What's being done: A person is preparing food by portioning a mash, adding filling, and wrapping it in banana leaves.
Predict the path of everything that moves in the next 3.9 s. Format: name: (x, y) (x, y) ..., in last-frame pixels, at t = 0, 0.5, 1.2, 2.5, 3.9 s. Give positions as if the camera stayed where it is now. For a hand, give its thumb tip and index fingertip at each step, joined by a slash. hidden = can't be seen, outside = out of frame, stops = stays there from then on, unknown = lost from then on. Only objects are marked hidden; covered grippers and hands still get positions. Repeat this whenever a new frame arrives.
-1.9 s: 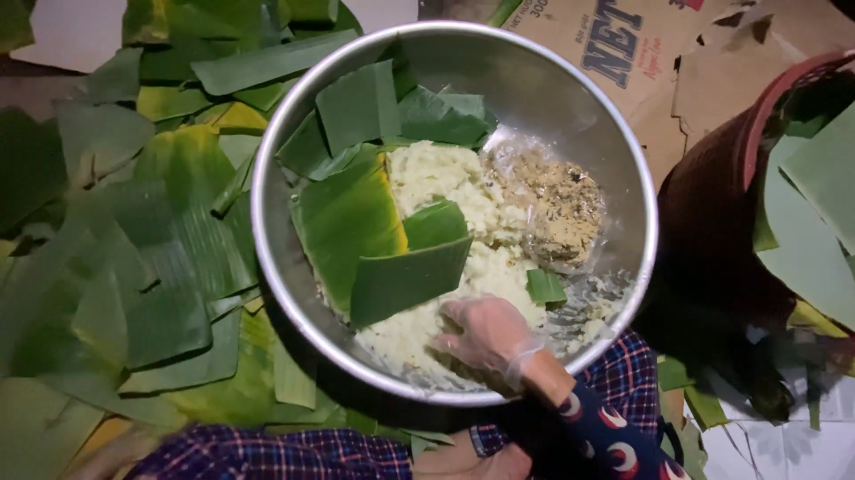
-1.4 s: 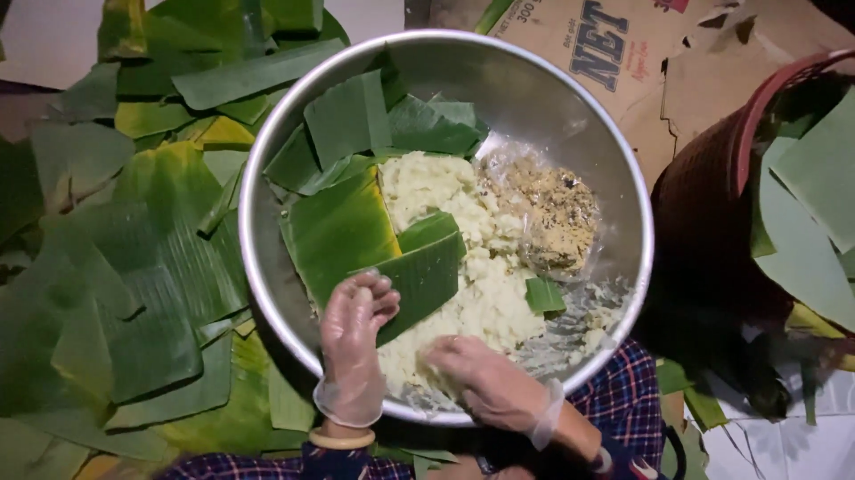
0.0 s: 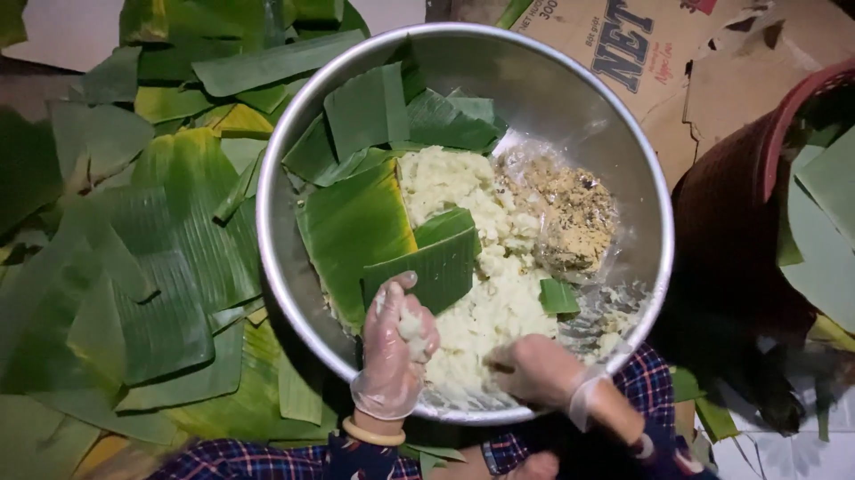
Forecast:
pale mash portion: (412, 328) (425, 328) (428, 333) (409, 318) (457, 320)
left hand: (392, 284)/(412, 275) (423, 309)/(430, 270) (397, 296)/(444, 264) (416, 300)/(413, 271) (457, 334)/(461, 287)
right hand: (494, 381)/(485, 366) (473, 394)/(467, 391) (427, 342)/(410, 308) (485, 323)/(467, 304) (452, 303)/(472, 242)

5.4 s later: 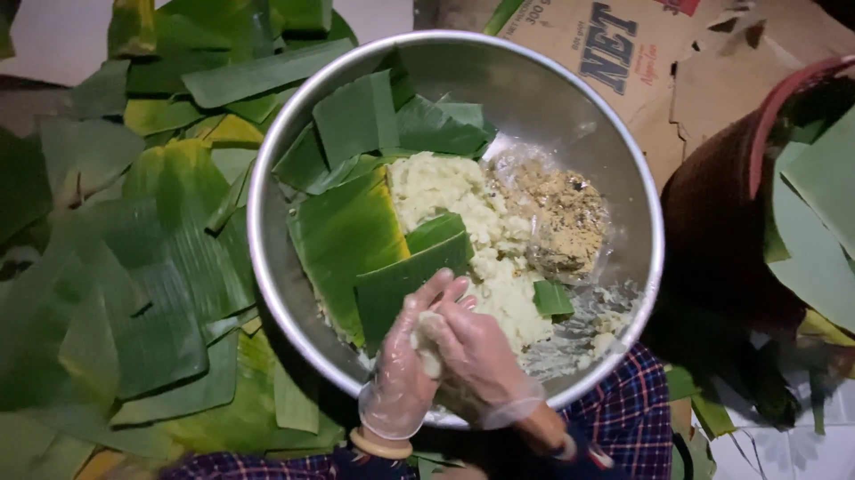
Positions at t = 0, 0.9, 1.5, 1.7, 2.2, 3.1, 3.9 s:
pale mash portion: (429, 343) (432, 345) (437, 333) (419, 331) (429, 319) (434, 303) (414, 306)
pinch of tan crumbly filling: hidden hidden hidden hidden (587, 190) (576, 181) (420, 312)
left hand: (412, 303)/(443, 278) (438, 320)/(445, 294) (445, 325)/(446, 296) (422, 313)/(426, 291) (427, 302)/(421, 278) (449, 310)/(424, 267) (386, 285)/(409, 263)
right hand: (433, 328)/(431, 339) (537, 224)/(525, 205) (545, 200)/(539, 205) (555, 199)/(543, 193) (585, 200)/(579, 193) (574, 190)/(573, 176) (427, 300)/(420, 304)

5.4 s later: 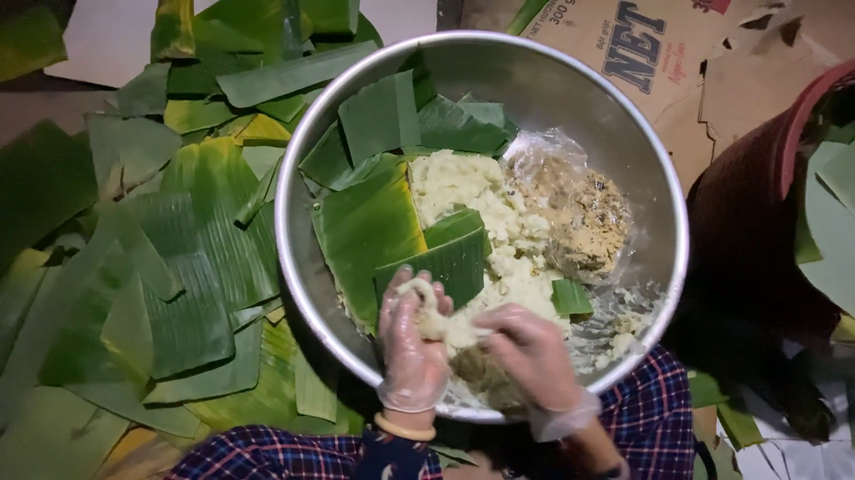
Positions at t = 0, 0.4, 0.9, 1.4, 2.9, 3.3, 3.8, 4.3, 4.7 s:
pale mash portion: (426, 309) (443, 326) (445, 340) (477, 321) (417, 297) (421, 318) (426, 328) (418, 320) (412, 318)
dark green rectangular banana leaf piece: (438, 269) (438, 269) (438, 269) (429, 286) (433, 299) (431, 326) (429, 329) (433, 322) (426, 323)
left hand: (415, 298)/(409, 271) (420, 319)/(444, 277) (409, 300)/(450, 260) (406, 298)/(379, 283) (430, 329)/(390, 295) (430, 335)/(395, 291) (414, 330)/(397, 294) (422, 332)/(390, 293) (428, 332)/(381, 293)
right hand: (483, 338)/(471, 324) (440, 319)/(433, 280) (426, 334)/(423, 290) (467, 316)/(465, 279) (427, 363)/(398, 302) (486, 304)/(473, 286) (429, 317)/(422, 313) (427, 337)/(413, 298) (432, 338)/(419, 295)

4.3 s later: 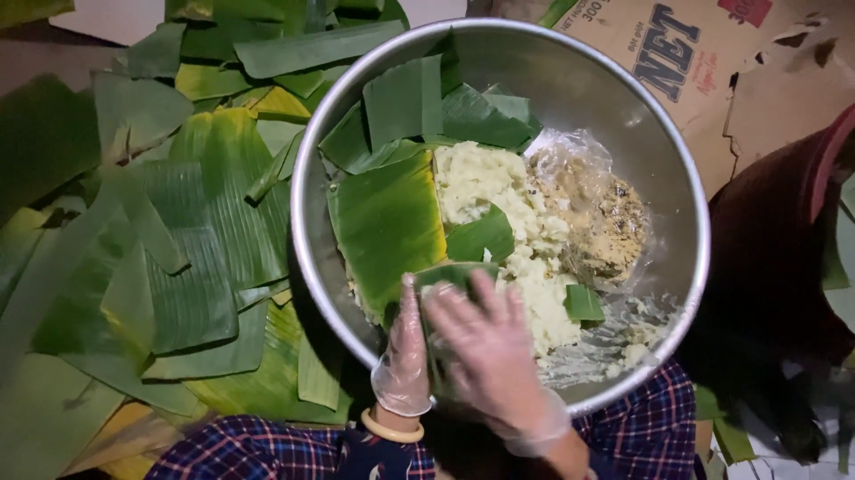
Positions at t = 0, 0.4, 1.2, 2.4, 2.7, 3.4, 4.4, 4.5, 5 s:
dark green rectangular banana leaf piece: (445, 320) (439, 321) (446, 307) (426, 328) (418, 335) hidden hidden hidden hidden
left hand: (433, 329)/(406, 288) (440, 330)/(399, 288) (423, 321)/(434, 283) (403, 293)/(426, 311) (383, 304)/(416, 327) (538, 447)/(578, 421) (438, 309)/(430, 251) (441, 295)/(426, 246) (403, 277)/(406, 253)
right hand: (441, 336)/(432, 296) (448, 338)/(439, 292) (434, 328)/(448, 291) (433, 339)/(426, 305) (433, 344)/(429, 327) (516, 260)/(508, 248) (510, 320)/(503, 298) (448, 354)/(456, 331) (446, 357)/(428, 343)

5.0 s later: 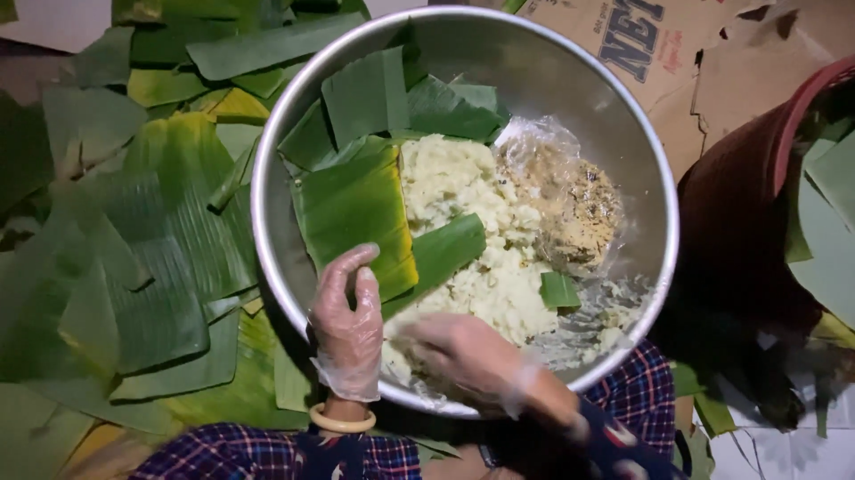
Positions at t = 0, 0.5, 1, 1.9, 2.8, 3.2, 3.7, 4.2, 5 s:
pale mash portion: hidden hidden hidden (437, 389) (435, 318) (441, 296) (442, 301) (421, 326) (457, 307)
left hand: (368, 278)/(370, 253) (366, 279)/(370, 256) (381, 291)/(386, 266) (382, 289)/(386, 266) (421, 302)/(427, 274) (443, 287)/(450, 273) (456, 303)/(455, 269) (401, 283)/(445, 250) (439, 293)/(459, 269)
right hand: (419, 355)/(401, 342) (443, 372)/(451, 372) (423, 370)/(433, 368) (443, 400)/(447, 394) (427, 322)/(418, 317) (457, 317)/(441, 298) (470, 313)/(459, 301) (424, 327)/(408, 293) (460, 310)/(444, 300)

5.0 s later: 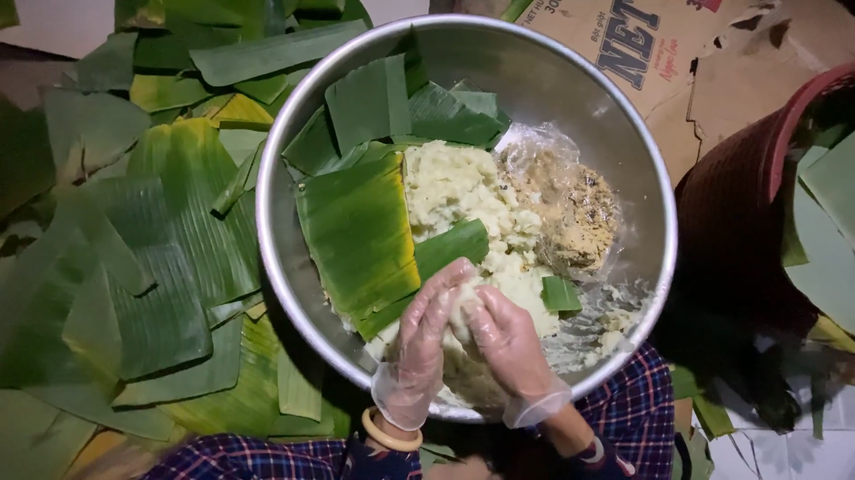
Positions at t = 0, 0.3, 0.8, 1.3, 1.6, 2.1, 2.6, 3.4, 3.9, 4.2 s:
pale mash portion: (464, 309) (446, 312) (435, 306) (439, 313) (444, 323) (456, 319) (445, 330) (418, 348) (424, 343) (426, 353)
left hand: (445, 295)/(465, 272) (446, 300)/(455, 275) (451, 315)/(442, 263) (433, 316)/(454, 280) (438, 304)/(450, 306) (473, 332)/(467, 296) (436, 331)/(448, 279) (392, 288)/(441, 272) (382, 286)/(431, 265) (391, 285)/(438, 270)
right hand: (466, 312)/(450, 303) (462, 328)/(449, 289) (460, 335)/(447, 286) (445, 346)/(435, 296) (466, 354)/(442, 333) (474, 331)/(455, 306) (457, 357)/(462, 283) (430, 358)/(412, 340) (420, 378)/(418, 357) (415, 357)/(422, 369)

